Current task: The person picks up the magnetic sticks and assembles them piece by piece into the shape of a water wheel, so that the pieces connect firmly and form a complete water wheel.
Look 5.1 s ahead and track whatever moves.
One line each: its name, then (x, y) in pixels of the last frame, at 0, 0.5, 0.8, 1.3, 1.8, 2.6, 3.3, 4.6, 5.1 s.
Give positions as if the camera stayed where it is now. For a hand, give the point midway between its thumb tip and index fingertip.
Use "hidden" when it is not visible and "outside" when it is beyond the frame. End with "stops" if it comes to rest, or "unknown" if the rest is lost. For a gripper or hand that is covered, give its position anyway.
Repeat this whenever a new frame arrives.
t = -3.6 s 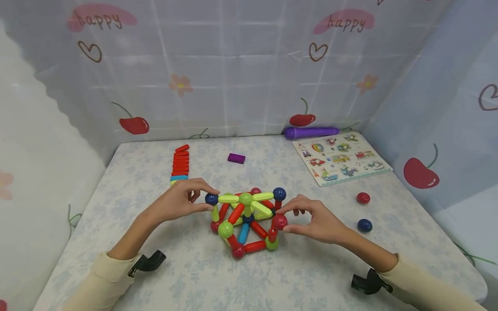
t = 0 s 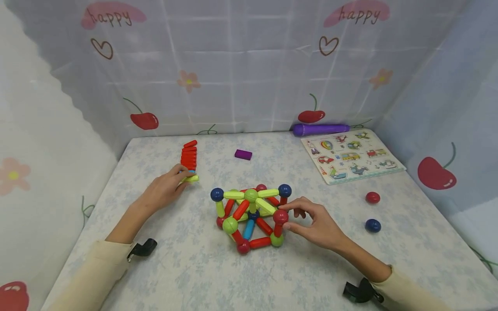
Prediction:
lime green magnetic stick: (191, 180) (221, 207) (222, 209) (221, 204) (221, 206) (229, 216) (232, 217) stops
left hand: (194, 182) (220, 203) (221, 206) (220, 202) (219, 201) (225, 210) (227, 212) (236, 217) (229, 207)
right hand: (284, 216) (285, 216) (285, 215) (247, 222) (232, 228) (245, 233) (247, 232) (250, 232) (260, 219)

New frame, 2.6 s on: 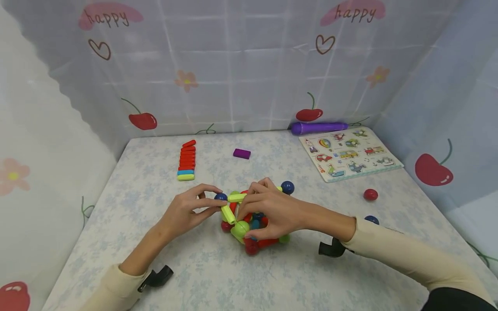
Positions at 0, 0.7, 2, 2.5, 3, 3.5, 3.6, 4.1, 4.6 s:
lime green magnetic stick: (185, 177) (185, 177) (185, 177) (185, 177) (187, 177) (187, 179) (189, 181) (241, 196) (258, 209)
left hand: (224, 208) (226, 210) (234, 216) (228, 206) (188, 180) (190, 182) (191, 182) (244, 197) (257, 214)
right hand: (244, 231) (246, 231) (249, 230) (258, 217) (290, 183) (291, 186) (290, 187) (288, 186) (267, 210)

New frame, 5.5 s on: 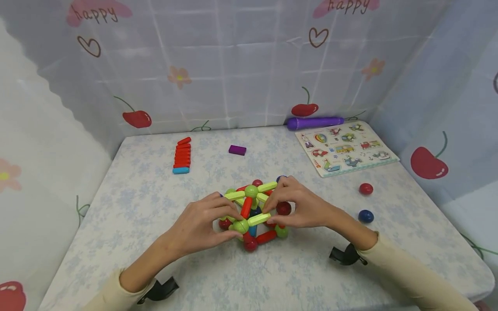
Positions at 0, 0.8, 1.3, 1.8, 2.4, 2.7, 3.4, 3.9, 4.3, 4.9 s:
light blue magnetic stick: (181, 170) (181, 170) (181, 170) (181, 170) (184, 173) (199, 168) (272, 173) (282, 191) (281, 197) (281, 197)
left hand: (244, 231) (248, 230) (246, 226) (182, 172) (184, 175) (198, 172) (271, 175) (282, 190) (282, 195) (282, 194)
right hand: (270, 219) (283, 214) (283, 215) (284, 215) (284, 213) (285, 213) (294, 188) (289, 180) stops

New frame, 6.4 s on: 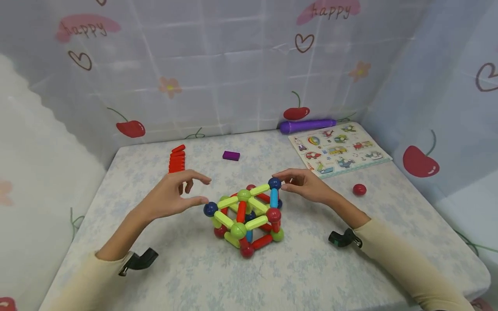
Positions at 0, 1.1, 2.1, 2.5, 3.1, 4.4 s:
magnetic stick-and-ball wheel structure: (245, 218) (243, 205) (238, 190) (238, 190) (238, 187) (237, 177)
lime green magnetic stick: (224, 219) (216, 198) (213, 181) (213, 181) (212, 181) (212, 188)
lime green magnetic stick: (256, 222) (243, 208) (237, 192) (237, 192) (237, 192) (238, 201)
light blue magnetic stick: (274, 199) (268, 191) (262, 178) (262, 178) (262, 178) (264, 185)
left hand: (212, 195) (220, 205) (217, 191) (217, 190) (216, 187) (214, 181)
right hand: (280, 182) (277, 199) (269, 187) (270, 187) (270, 185) (268, 174)

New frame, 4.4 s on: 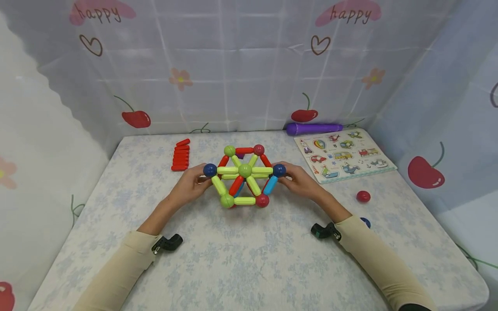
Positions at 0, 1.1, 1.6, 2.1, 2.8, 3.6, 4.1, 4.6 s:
magnetic stick-and-ball wheel structure: (245, 176) (246, 179) (246, 181) (246, 184) (247, 192) stops
lime green magnetic stick: (219, 186) (220, 197) (221, 201) (221, 207) (223, 220) stops
lime green magnetic stick: (245, 200) (246, 208) (246, 211) (246, 215) (246, 224) stops
light blue magnetic stick: (270, 186) (271, 196) (272, 200) (272, 204) (271, 217) stops
left hand: (221, 179) (222, 179) (221, 182) (219, 183) (218, 188) (210, 184) (174, 168) (177, 171)
right hand: (274, 175) (276, 174) (277, 176) (277, 179) (278, 185) (280, 185) stops

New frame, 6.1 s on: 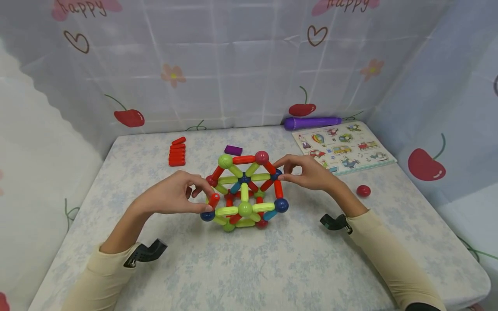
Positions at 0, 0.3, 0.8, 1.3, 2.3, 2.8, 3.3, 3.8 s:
red magnetic stick: (177, 163) (177, 163) (178, 164) (175, 172) (220, 181) (233, 201) stops
left hand: (215, 206) (202, 187) (177, 168) (180, 174) (219, 181) (232, 201) (232, 202) (215, 208)
right hand: (279, 174) (279, 174) (279, 174) (279, 174) (278, 174) (278, 174) (279, 174) (305, 161)

